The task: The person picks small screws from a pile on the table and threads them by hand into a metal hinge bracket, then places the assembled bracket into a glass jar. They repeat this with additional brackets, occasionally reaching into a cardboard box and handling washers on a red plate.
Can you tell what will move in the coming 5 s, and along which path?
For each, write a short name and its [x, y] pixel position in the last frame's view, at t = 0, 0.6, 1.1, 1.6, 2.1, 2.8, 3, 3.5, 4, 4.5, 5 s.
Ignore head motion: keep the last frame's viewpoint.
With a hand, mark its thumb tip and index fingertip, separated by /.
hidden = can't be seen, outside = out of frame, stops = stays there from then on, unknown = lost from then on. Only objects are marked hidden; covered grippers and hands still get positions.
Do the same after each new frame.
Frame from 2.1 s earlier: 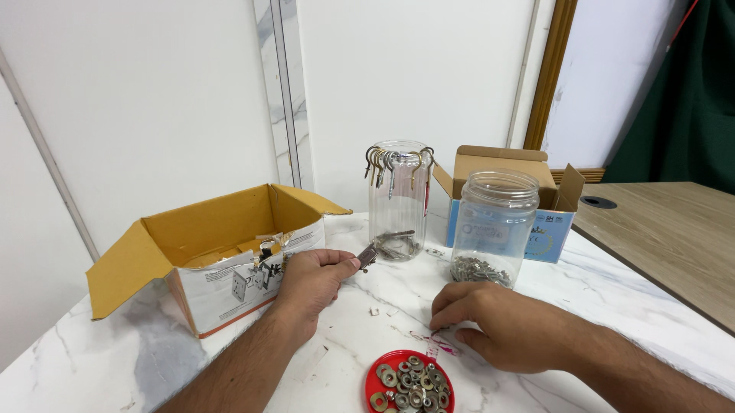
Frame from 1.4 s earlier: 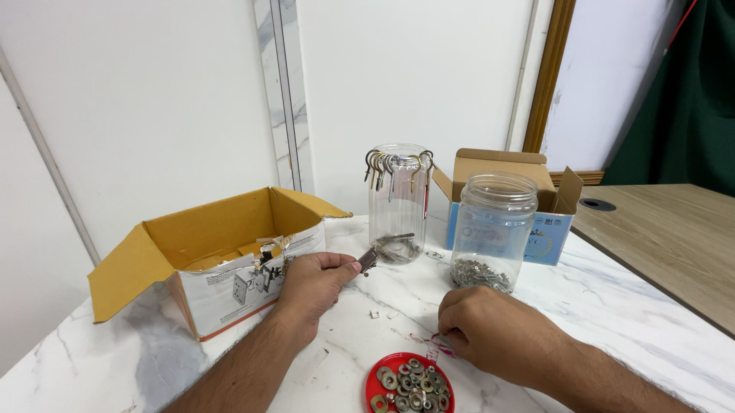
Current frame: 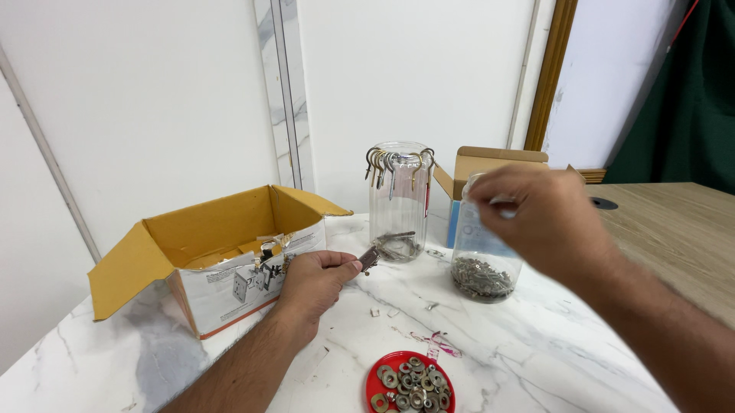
dark metal hinge bracket: [369, 258] [369, 258] [369, 259] [374, 261] [377, 261] [432, 251] [427, 274] [526, 129] [489, 274] stops
red plate of washers: [410, 388] [410, 388] [410, 388] [410, 388] [410, 388] [410, 388] [410, 388] [410, 388] [410, 388] [419, 382] [407, 313]
small metal screw: hidden [458, 304] [458, 304] [481, 236] [504, 166] hidden hidden hidden hidden hidden hidden
left hand: [359, 266]/[359, 268] [359, 267]/[360, 267] [359, 267]/[360, 267] [363, 267]/[364, 267] [366, 268]/[367, 268] [412, 266]/[418, 261] [416, 268]/[420, 262] [429, 299]/[427, 299] [435, 309]/[428, 308] outside/[448, 318] [420, 346]/[402, 276]
right hand: [482, 203]/[475, 201] [503, 165]/[498, 163] [487, 285]/[480, 267] [478, 329]/[462, 326] [511, 162]/[508, 158] [421, 250]/[423, 238] [424, 252]/[418, 251] [514, 134]/[520, 112] [491, 176]/[494, 171] [466, 254]/[530, 213] [463, 272]/[512, 223]

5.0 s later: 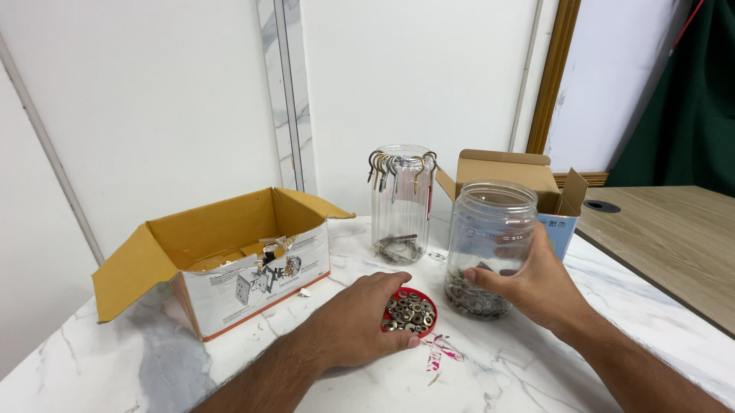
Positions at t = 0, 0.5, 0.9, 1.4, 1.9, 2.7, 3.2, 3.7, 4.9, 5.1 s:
left hand: [419, 346]/[402, 276] [364, 309]/[377, 292] [346, 330]/[366, 316] [331, 331]/[340, 327] [285, 219]/[279, 207] [199, 216]/[149, 200] [189, 258]/[180, 222] [198, 269]/[205, 230] [211, 267]/[215, 233] [269, 249]/[266, 234]
right hand: [463, 272]/[511, 224] [466, 285]/[517, 240] [482, 334]/[525, 284] [479, 346]/[519, 327] [464, 353]/[510, 366] [465, 353]/[511, 367] [327, 410]/[316, 354] [257, 398]/[271, 333] [338, 333]/[332, 334] [311, 288]/[312, 273]

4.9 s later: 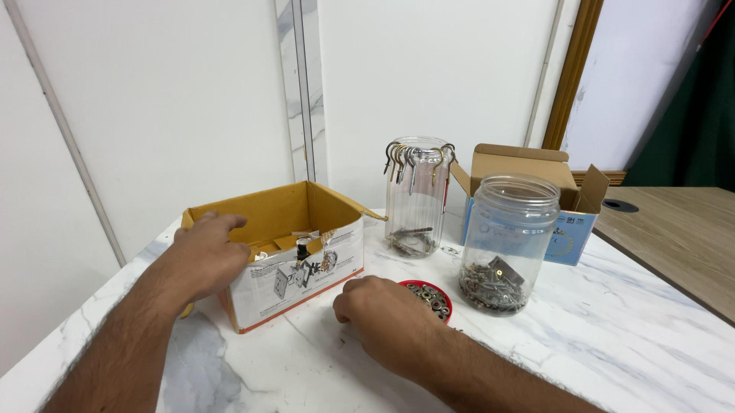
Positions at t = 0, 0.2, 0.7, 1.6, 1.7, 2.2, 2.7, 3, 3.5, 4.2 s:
wide clear jar of screws: [508, 245] [508, 245] [508, 245] [508, 245] [508, 245] [563, 239] [592, 238] stops
white cardboard box with yellow interior: [278, 254] [280, 248] [280, 248] [281, 254] [284, 252] [314, 254] [310, 245] stops
blue cardboard box: [533, 209] [533, 209] [533, 209] [533, 209] [533, 209] [533, 209] [533, 209] [531, 206] [523, 209] [519, 201]
small white plastic piece: [332, 277] [332, 276] [343, 246] hidden hidden hidden hidden hidden hidden hidden
left hand: [236, 255]/[238, 222] [295, 239]/[291, 224] [343, 256]/[341, 238] [228, 249]/[206, 226] [220, 259]/[214, 228] [243, 253]/[235, 206] [294, 211]/[300, 193] [348, 252]/[344, 235] stops
right hand: [361, 324]/[355, 325] [337, 278]/[337, 263] [353, 245]/[362, 236] [502, 223]/[632, 160] [487, 239]/[598, 169] [540, 234]/[623, 188] [492, 247]/[499, 192] [499, 237]/[503, 185] [488, 231]/[487, 202] [497, 229]/[481, 209]

